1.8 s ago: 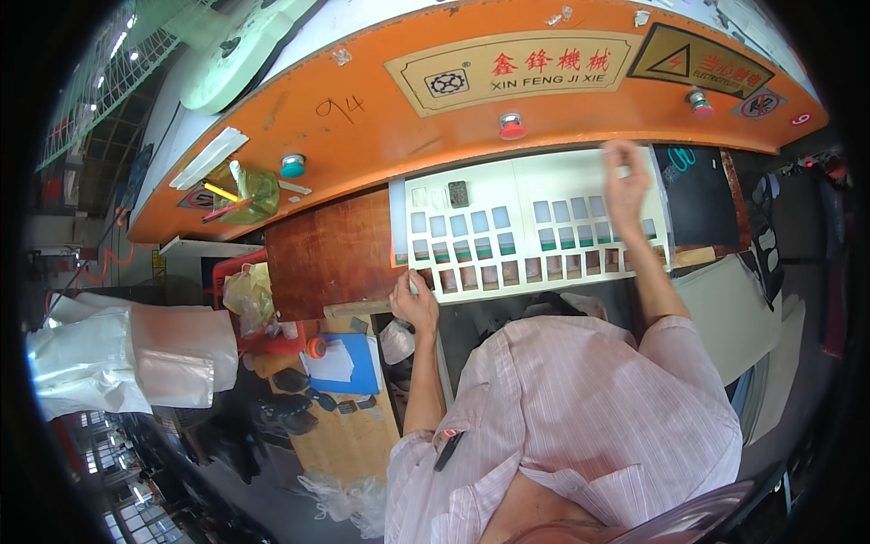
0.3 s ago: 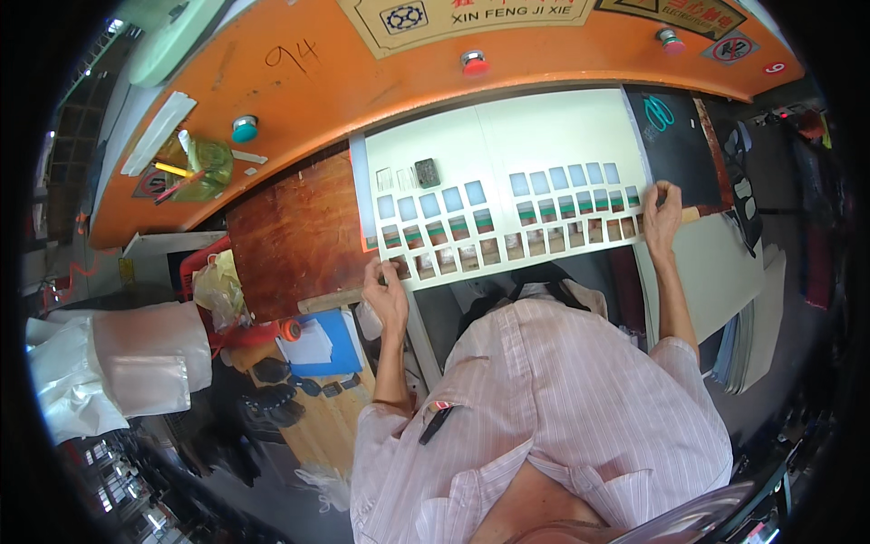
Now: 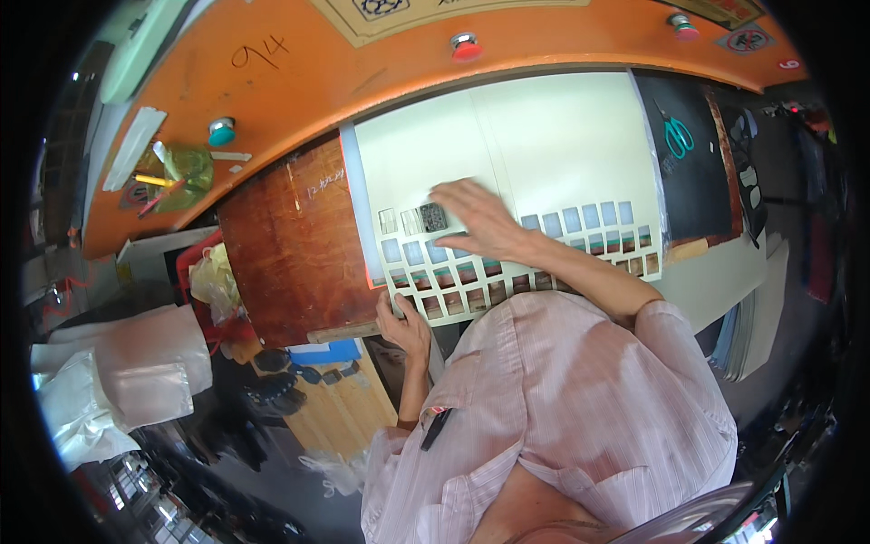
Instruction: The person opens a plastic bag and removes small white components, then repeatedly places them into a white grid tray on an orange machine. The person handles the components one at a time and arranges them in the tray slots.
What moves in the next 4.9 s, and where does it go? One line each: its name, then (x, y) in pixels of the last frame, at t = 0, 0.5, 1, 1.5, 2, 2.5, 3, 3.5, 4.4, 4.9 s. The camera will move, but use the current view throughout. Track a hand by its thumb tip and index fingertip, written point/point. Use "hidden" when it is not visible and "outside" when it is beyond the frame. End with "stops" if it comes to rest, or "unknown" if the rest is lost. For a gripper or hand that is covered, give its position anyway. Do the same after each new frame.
small dark green cutting die: (432, 216) (432, 126) (445, 123) (450, 129) (454, 132) (453, 136) (461, 130) (445, 163) (460, 167) (460, 167)
white sheet with grid of cutouts: (506, 197) (495, 195) (499, 187) (499, 175) (499, 175) (499, 175) (499, 175) (500, 177) (509, 183) (519, 191)
reddish-brown wooden sliding board: (478, 197) (478, 197) (478, 197) (478, 197) (478, 197) (478, 197) (478, 197) (478, 197) (488, 185) (503, 190)
small white cut pieces: hidden (429, 149) (429, 149) (443, 152) (439, 146) (449, 151) (423, 201) hidden hidden hidden
left hand: (398, 294)/(387, 289) (427, 299)/(413, 294) (423, 288)/(410, 283) (443, 172)/(439, 140) (434, 169)/(433, 154) (449, 147)/(452, 147) (418, 194)/(431, 191) (428, 254)/(448, 267) (444, 250)/(443, 250) (440, 234)/(439, 235)
right hand: (441, 242)/(434, 198) (455, 204)/(450, 171) (463, 168)/(458, 155) (465, 157)/(456, 145) (465, 150)/(458, 140) (469, 149)/(461, 139) (485, 127)/(465, 139) (458, 190)/(449, 162) (512, 160)/(515, 137) (773, 163)/(762, 155)

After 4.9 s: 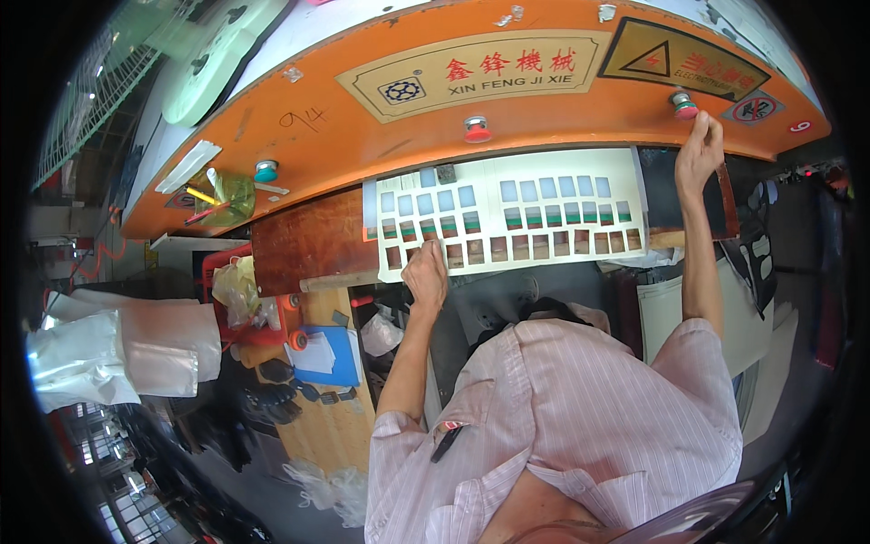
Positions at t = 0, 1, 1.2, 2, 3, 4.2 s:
reddish-brown wooden sliding board: (489, 211) (506, 209) (497, 213) (463, 190) (473, 195) (501, 210)
left hand: (435, 243)/(435, 247) (428, 230)/(427, 237) (430, 230)/(430, 241) (442, 267)/(443, 273) (431, 257)/(434, 264) (426, 230)/(426, 233)
right hand: (699, 113)/(692, 116) (529, 217)/(534, 215) (499, 208)/(505, 202) (442, 172)/(441, 167) (463, 187)/(463, 158) (645, 198)/(640, 214)

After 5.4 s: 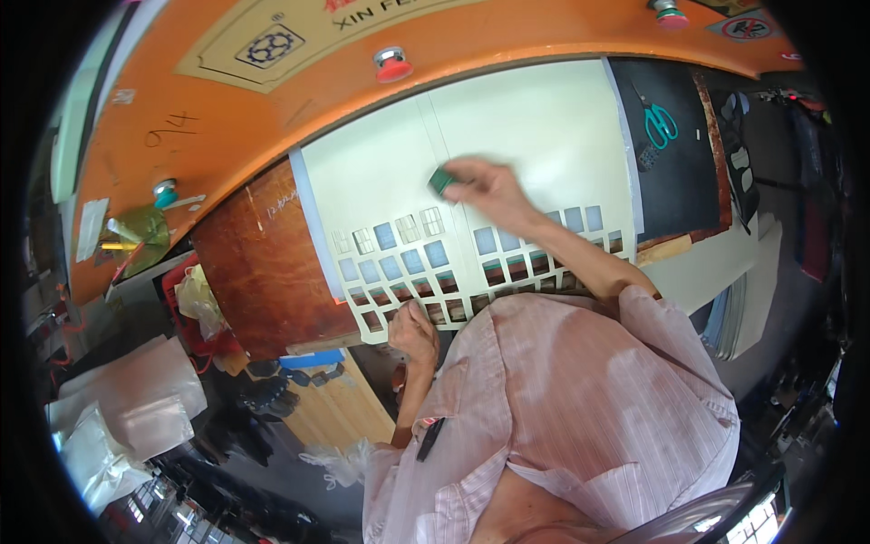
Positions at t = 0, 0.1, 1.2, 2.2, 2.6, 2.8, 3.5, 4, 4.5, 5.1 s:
small dark green cutting die: (442, 181) (455, 169) (495, 198) (495, 198) (495, 198) (481, 199) (499, 207) (509, 192) stops
white sheet with grid of cutouts: (465, 204) (465, 207) (487, 218) (505, 240) (475, 207) (464, 200) (458, 208) (473, 203) (488, 215) (498, 237)
reddish-brown wooden sliding board: (449, 207) (449, 207) (477, 228) (491, 233) (469, 218) (455, 208) (455, 208) (470, 213) (487, 223) (488, 228)
left hand: (412, 301)/(415, 303) (412, 303)/(415, 305) (402, 272)/(401, 269) (398, 265)/(395, 263) (402, 278)/(405, 281) (404, 288)/(407, 292) (406, 307)/(412, 313) (396, 281)/(401, 282) (392, 262)/(391, 258) (391, 260)/(391, 258)
right hand: (444, 194)/(440, 169) (462, 185)/(459, 157) (749, 207)/(743, 195) (651, 253)/(644, 253) (572, 209)/(591, 182) (475, 223)/(474, 176) (493, 227)/(489, 191) (529, 199)/(537, 168) (720, 255)/(721, 246) (647, 244)/(641, 235)

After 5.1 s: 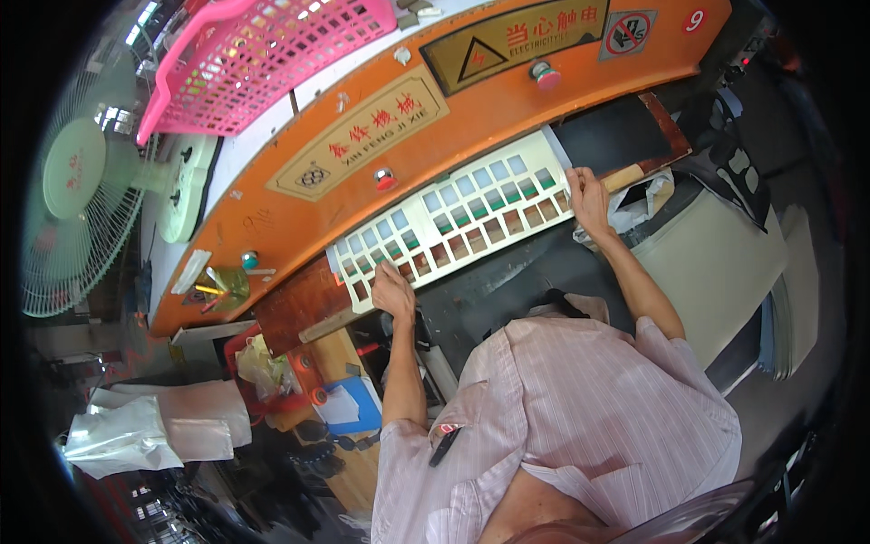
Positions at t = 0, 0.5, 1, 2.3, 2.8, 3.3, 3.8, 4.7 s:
small dark green cutting die: (437, 181) (437, 181) (440, 181) (454, 168) (454, 168) (454, 168) (453, 181) (470, 182)
white sheet with grid of cutouts: (449, 218) (440, 219) (441, 231) (447, 217) (450, 217) (445, 222) (437, 222) (443, 234)
reddish-brown wooden sliding board: (449, 223) (435, 219) (421, 207) (445, 220) (450, 223) (445, 227) (428, 208) (428, 208)
left hand: (385, 261)/(390, 269) (396, 280)/(401, 284) (408, 308)/(416, 318) (389, 267)/(395, 277) (385, 261)/(389, 267) (390, 266)/(396, 274) (402, 295)/(410, 304) (405, 307)/(415, 318)
right hand: (570, 171)/(572, 176) (507, 156)/(512, 140) (442, 187)/(442, 182) (526, 72)/(527, 72) (569, 167)/(573, 171) (563, 175)/(567, 180) (460, 195)/(449, 173) (477, 195)/(464, 173)

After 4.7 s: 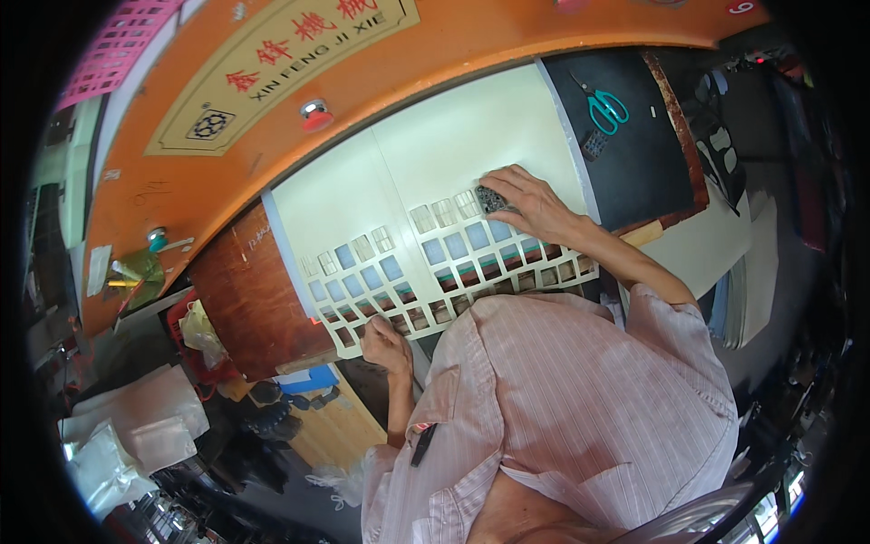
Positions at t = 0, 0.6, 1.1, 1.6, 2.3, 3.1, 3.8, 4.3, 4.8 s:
small dark green cutting die: (491, 199) (494, 175) (494, 175) (494, 175) (491, 195) (514, 188) (530, 200) stops
white sheet with grid of cutouts: (424, 218) (435, 211) (456, 251) (446, 242) (422, 213) (423, 214) (437, 219) (448, 240) (441, 235)
reddish-brown wooden sliding board: (424, 220) (439, 226) (457, 252) (446, 243) (424, 216) (424, 216) (441, 225) (448, 228) (442, 224)
left hand: (377, 318)/(386, 324) (362, 284)/(364, 283) (354, 275)/(353, 269) (356, 274)/(358, 274) (377, 314)/(385, 320) (375, 313)/(384, 323) (357, 276)/(359, 277) (353, 273)/(353, 272) (361, 282)/(365, 285)
right hand: (494, 217)/(484, 181) (644, 168)/(642, 165) (625, 227)/(624, 220) (594, 224)/(594, 224) (492, 213)/(483, 177) (516, 205)/(509, 171) (651, 204)/(648, 196) (584, 222)/(587, 219) (585, 215)/(582, 212)

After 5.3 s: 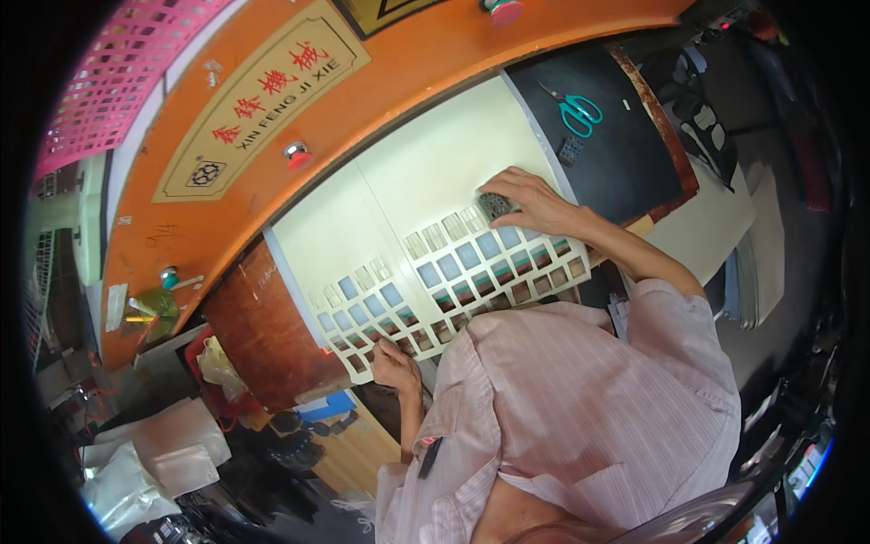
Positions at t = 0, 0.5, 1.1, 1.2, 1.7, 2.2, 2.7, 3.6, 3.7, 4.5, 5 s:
small dark green cutting die: (495, 205) (513, 190) (520, 193) (520, 193) (520, 193) (520, 193) (520, 193) (557, 204) (557, 218) (562, 207) hidden
white sheet with grid of cutouts: (415, 234) (416, 240) (418, 234) (424, 239) (429, 240) (444, 262) (442, 258) (431, 236) (433, 235) (427, 235) (433, 244)
reddish-brown wooden sliding board: (419, 234) (419, 234) (426, 236) (430, 241) (433, 238) (440, 249) (445, 256) (444, 223) (444, 223) (446, 254) (449, 259)
left hand: (382, 339)/(391, 346) (385, 353)/(396, 362) (376, 333)/(386, 338) (374, 328)/(382, 329) (359, 303)/(362, 302) (356, 301)/(357, 301) (366, 309)/(368, 308) (380, 346)/(390, 358) (379, 346)/(390, 357) (368, 316)/(372, 312) (357, 303)/(358, 297)
right hand: (495, 225)/(482, 189) (517, 216)/(507, 179) (535, 185)/(536, 164) (550, 165)/(551, 159) (608, 214)/(609, 206) (583, 231)/(581, 222) (577, 223)/(579, 212) (556, 223)/(552, 185) (555, 237)/(549, 201) (567, 219)/(572, 186) (642, 278)/(645, 267)

